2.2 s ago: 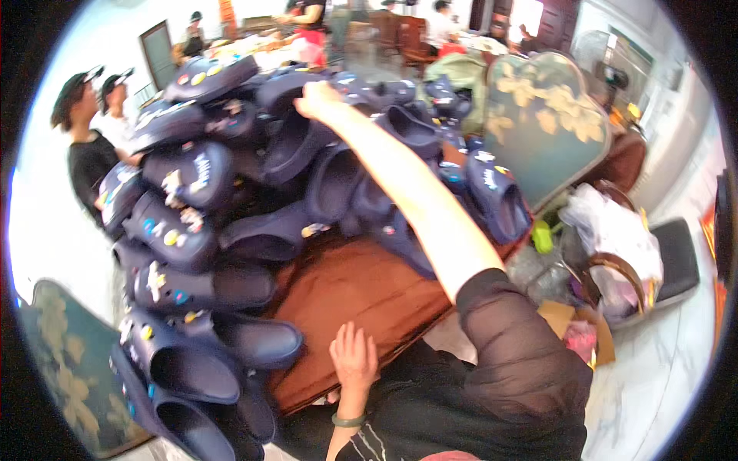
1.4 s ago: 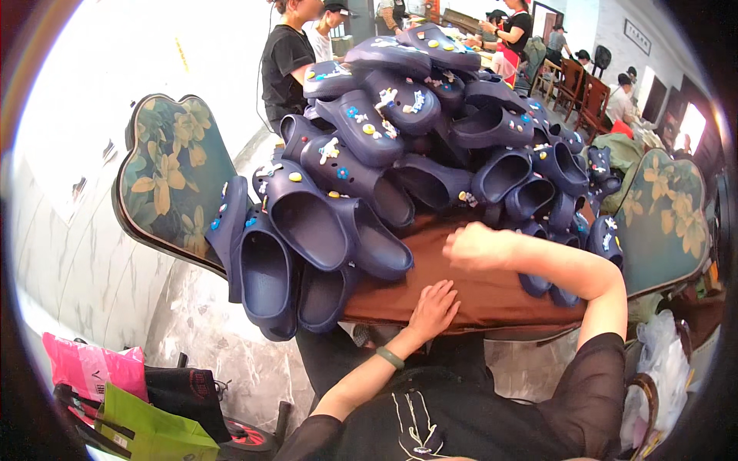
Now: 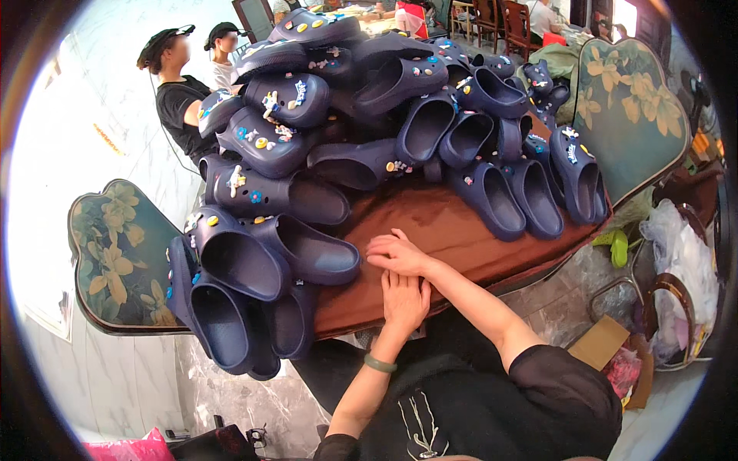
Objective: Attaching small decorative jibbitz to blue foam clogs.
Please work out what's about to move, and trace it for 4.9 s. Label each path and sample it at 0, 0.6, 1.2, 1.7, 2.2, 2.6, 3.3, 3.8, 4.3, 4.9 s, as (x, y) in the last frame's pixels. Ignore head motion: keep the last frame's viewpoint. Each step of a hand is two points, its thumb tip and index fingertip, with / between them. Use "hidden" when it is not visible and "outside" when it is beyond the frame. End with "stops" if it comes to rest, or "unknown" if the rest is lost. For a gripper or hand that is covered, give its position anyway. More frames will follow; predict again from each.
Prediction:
left hand: (426, 282)/(412, 259) (376, 348)/(376, 345) (366, 377)/(362, 370) (326, 358)/(306, 353) (303, 343)/(292, 333) (308, 354)/(294, 347) (318, 356)/(299, 350) (320, 357)/(298, 354) (315, 364)/(305, 367) (350, 337)/(351, 336)

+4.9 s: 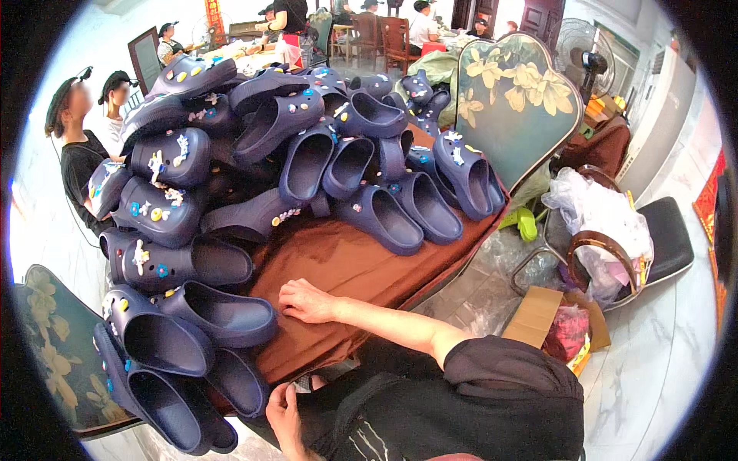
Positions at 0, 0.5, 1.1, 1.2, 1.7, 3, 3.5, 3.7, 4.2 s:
left hand: (288, 388)/(289, 387) (255, 401)/(262, 403) (289, 347)/(294, 350) (288, 331)/(294, 336) (298, 329)/(297, 326) (335, 303)/(317, 287) unknown
right hand: (286, 314)/(284, 307) (287, 315)/(284, 309) (284, 314)/(282, 308) (287, 312)/(282, 307) (290, 316)/(277, 310) (382, 330)/(372, 320) (369, 329)/(355, 317) (373, 332)/(362, 320) (382, 339)/(370, 331)

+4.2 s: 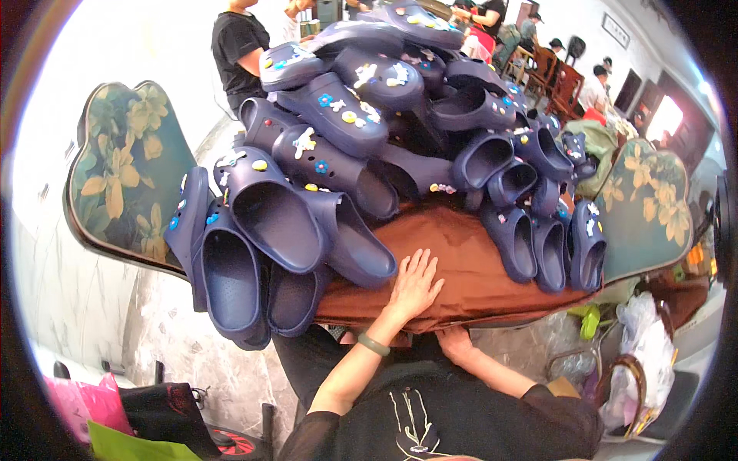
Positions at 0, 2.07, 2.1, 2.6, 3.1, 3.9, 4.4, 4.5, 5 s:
navy foam clog: (587, 244) (420, 271) (417, 271) (420, 275) (405, 283) (409, 278) (408, 279) (408, 277) (416, 275)
white and blue cartoon charm: (593, 209) (430, 226) (431, 224) (427, 229) hidden hidden (460, 246) stops
yellow heart charm: hidden (442, 245) (440, 245) (446, 248) (428, 262) (438, 263) (428, 243) (428, 241) (438, 240)
blue and white lettering charm: (589, 227) (412, 244) (410, 243) (419, 253) (401, 261) (404, 260) (404, 257) (404, 256) (415, 256)
left hand: (442, 281)/(435, 258) (424, 275)/(406, 245) (421, 276)/(404, 245) (424, 255)/(429, 250) (420, 265)/(417, 250) (427, 258)/(426, 249) (427, 258)/(424, 249) (429, 260)/(425, 250) (441, 265)/(437, 260)
right hand: (441, 335)/(437, 323) (435, 299)/(440, 280) (430, 304)/(434, 283) (428, 235)/(420, 219) (410, 243)/(415, 234) (445, 258)/(443, 235) (432, 241)/(425, 244) (433, 240)/(427, 242) (445, 240)/(441, 228)

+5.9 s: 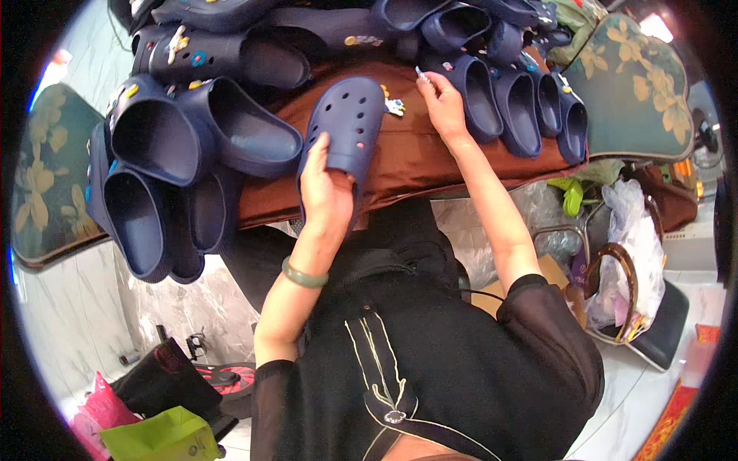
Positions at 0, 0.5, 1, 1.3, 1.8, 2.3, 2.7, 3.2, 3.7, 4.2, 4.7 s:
navy foam clog: (340, 148) (338, 153) (338, 157) (343, 155) (344, 160) (343, 155) (341, 159) (335, 167) (335, 170) (341, 147) (338, 153)
white and blue cartoon charm: (394, 106) (392, 101) (361, 93) (356, 104) (364, 114) (358, 107) (356, 110) (352, 106) (349, 102) (346, 99) (341, 102)
yellow heart charm: (384, 90) (384, 90) (384, 90) (384, 90) (384, 90) (384, 90) (384, 90) (384, 90) (384, 90) (384, 90) (395, 102)
blue and white lettering charm: (422, 75) (416, 86) (410, 99) (405, 107) (405, 107) (408, 111) (367, 101) (314, 140) stops
left hand: (322, 135)/(335, 125) (361, 145)/(352, 129) (370, 156)/(359, 135) (372, 164)/(366, 139) (373, 158)/(374, 143) (372, 161)/(368, 136) (374, 169)/(367, 134) (376, 167)/(371, 139) (378, 164)/(371, 133) (339, 137)/(356, 135) (325, 137)/(345, 132)
right hand: (416, 80)/(417, 75) (389, 109)/(394, 95) (365, 95)/(362, 92) (366, 108)/(356, 97) (372, 116)/(350, 98) (416, 112)/(411, 104) (393, 103)/(386, 94) (355, 126)/(331, 130) (360, 131)/(338, 139) (404, 75)/(397, 68) (385, 106)/(388, 91)

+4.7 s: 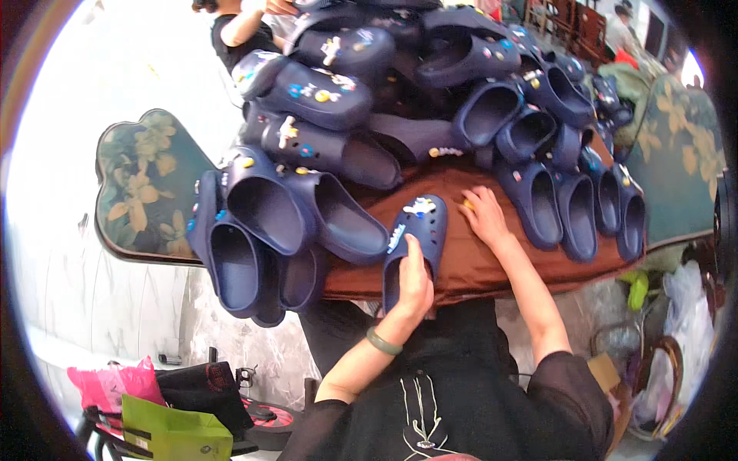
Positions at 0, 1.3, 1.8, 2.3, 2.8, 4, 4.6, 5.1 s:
yellow heart charm: (468, 205) (429, 232) (427, 219) (435, 231) (430, 229) (441, 234) (434, 233) (433, 237)
left hand: (405, 234)/(423, 229) (437, 256)/(437, 246) (432, 246)/(435, 237) (434, 254)/(437, 239) (439, 254)/(440, 240) (446, 253)/(451, 246) stops
right hand: (461, 207)/(464, 192) (445, 242)/(435, 227) (441, 225)/(438, 216) (448, 235)/(439, 227) (457, 229)/(434, 226) (443, 236)/(449, 205) (436, 232)/(447, 205) (431, 236)/(444, 205)

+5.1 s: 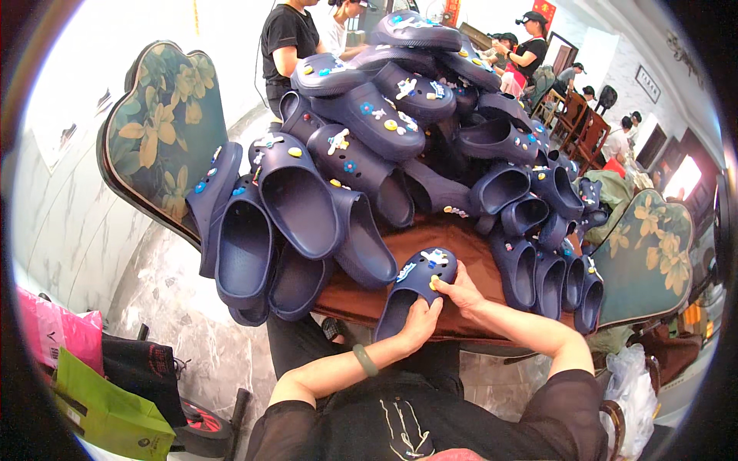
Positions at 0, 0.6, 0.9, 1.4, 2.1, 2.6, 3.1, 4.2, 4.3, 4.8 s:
navy foam clog: (416, 290) (416, 287) (416, 290) (424, 285) (434, 288) (458, 297) (488, 288) (235, 170) (231, 173) (245, 169)
white and blue cartoon charm: (435, 257) (436, 256) (436, 257) (439, 253) (450, 257) (486, 267) (524, 268) hidden hidden hidden
yellow heart charm: (435, 282) (440, 279) (439, 280) (446, 277) (454, 281) (483, 300) (513, 303) hidden hidden hidden
blue and white lettering charm: (406, 272) (409, 272) (408, 273) (414, 269) (422, 276) (448, 287) (480, 291) hidden hidden hidden
left hand: (439, 296)/(438, 297) (445, 298)/(443, 291) (445, 299)/(440, 293) (450, 291)/(449, 282) (450, 292)/(456, 284) (475, 330)/(475, 322) (448, 331)/(449, 312) (201, 192)/(205, 181) (195, 196)/(199, 184) (183, 262)/(169, 230)
right hand: (430, 281)/(443, 259) (444, 281)/(448, 259) (437, 285)/(445, 261) (446, 280)/(454, 259) (458, 294)/(463, 278) (435, 342)/(459, 312) (448, 339)/(459, 317) (418, 302)/(421, 289) (416, 305)/(419, 292) (409, 300)/(411, 291)

